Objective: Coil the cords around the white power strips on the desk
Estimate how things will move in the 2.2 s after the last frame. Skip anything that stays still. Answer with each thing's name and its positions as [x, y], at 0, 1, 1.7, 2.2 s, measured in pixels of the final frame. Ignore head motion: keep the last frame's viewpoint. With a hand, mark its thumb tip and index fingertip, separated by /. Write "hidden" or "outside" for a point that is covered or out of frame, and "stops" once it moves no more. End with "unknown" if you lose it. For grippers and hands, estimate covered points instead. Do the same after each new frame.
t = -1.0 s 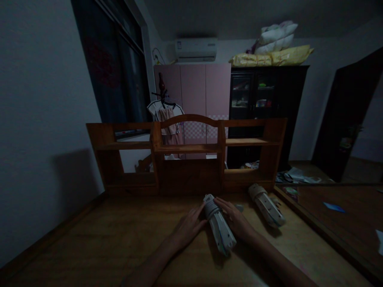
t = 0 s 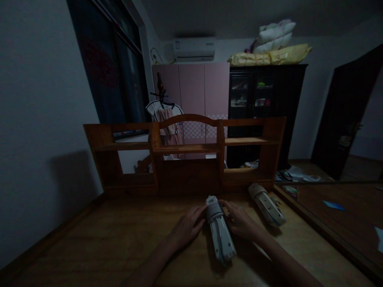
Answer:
large white power strip with gray cord: [220, 231] [217, 232] [211, 230] [213, 232]
left hand: [204, 221]/[209, 206] [206, 230]/[206, 204] [199, 222]/[201, 210] [202, 226]/[203, 210]
right hand: [230, 222]/[220, 203] [224, 219]/[215, 203] [226, 219]/[215, 205] [226, 216]/[220, 217]

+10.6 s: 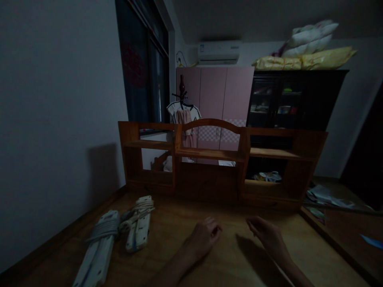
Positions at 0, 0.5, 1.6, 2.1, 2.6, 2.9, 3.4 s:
right hand: [250, 225]/[247, 223] [246, 228]/[246, 235] [244, 230]/[246, 242] [246, 230]/[246, 239] [245, 232]/[241, 232] [247, 230]/[242, 228] [246, 233]/[241, 231]

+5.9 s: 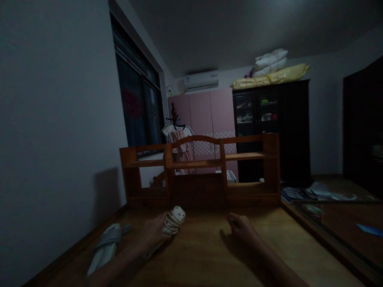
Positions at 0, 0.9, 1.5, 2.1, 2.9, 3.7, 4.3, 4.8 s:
small white power strip with cream cord: [165, 230] [202, 212] [206, 210] [208, 215] [210, 207] [210, 210] [213, 205] [212, 207]
right hand: [231, 221]/[231, 227] [211, 231]/[210, 217] [224, 228]/[220, 207] [231, 228]/[220, 208] [228, 224]/[224, 206] stops

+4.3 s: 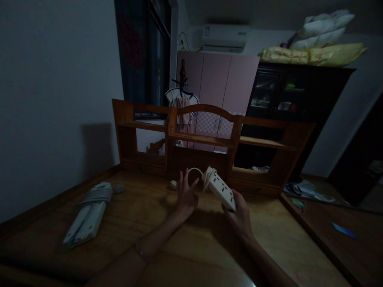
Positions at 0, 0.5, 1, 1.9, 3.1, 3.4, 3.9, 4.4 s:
small white power strip with cream cord: [220, 189] [219, 190] [216, 190] [217, 190] [224, 188] [235, 191] [234, 191] [217, 192]
right hand: [229, 206]/[230, 190] [229, 207]/[229, 191] [226, 208]/[227, 190] [228, 208]/[228, 191] [223, 205]/[224, 194] [232, 199]/[229, 200] [230, 199]/[227, 202] [221, 210]/[220, 196]

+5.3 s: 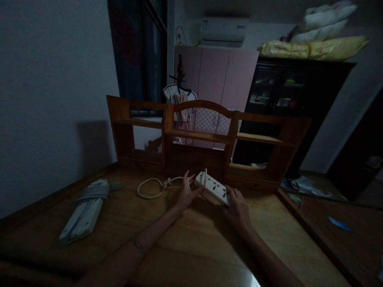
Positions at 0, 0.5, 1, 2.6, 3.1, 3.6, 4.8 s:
small white power strip with cream cord: [212, 188] [206, 191] [246, 179] [203, 201] [199, 199] [207, 192] hidden
left hand: [201, 187]/[189, 172] [189, 179]/[193, 177] unknown
right hand: [226, 204]/[225, 187] [223, 206]/[220, 186] [239, 190]/[234, 190] [211, 219]/[207, 211] [210, 217]/[208, 199] [222, 207]/[221, 187] unknown

